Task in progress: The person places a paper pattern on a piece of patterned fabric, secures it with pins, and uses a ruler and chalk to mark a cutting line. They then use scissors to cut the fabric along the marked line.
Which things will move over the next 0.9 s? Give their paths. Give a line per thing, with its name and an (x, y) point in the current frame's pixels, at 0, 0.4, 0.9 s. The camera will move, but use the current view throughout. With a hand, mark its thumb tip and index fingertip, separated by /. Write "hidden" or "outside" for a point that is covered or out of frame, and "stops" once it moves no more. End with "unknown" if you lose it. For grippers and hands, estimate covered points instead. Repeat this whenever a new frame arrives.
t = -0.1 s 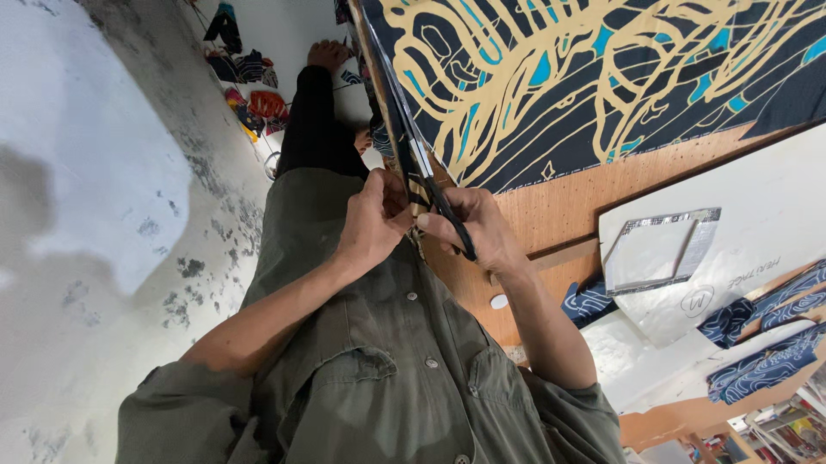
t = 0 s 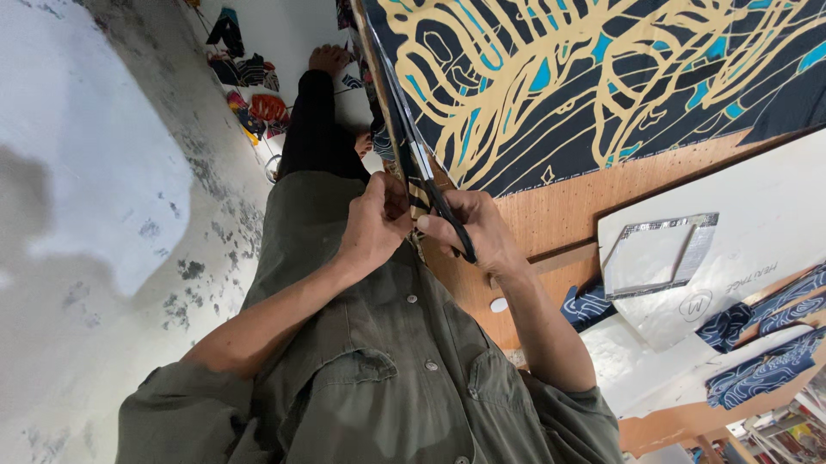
black-handled scissors: (427, 180) (424, 166) (430, 204)
narrow patterned fabric strip: (405, 177) (400, 169) (290, 142)
left hand: (423, 207)/(402, 195) (420, 207)/(402, 195) (300, 169)/(288, 150)
right hand: (421, 221)/(433, 229) (415, 207)/(430, 218) (438, 257)/(453, 257)

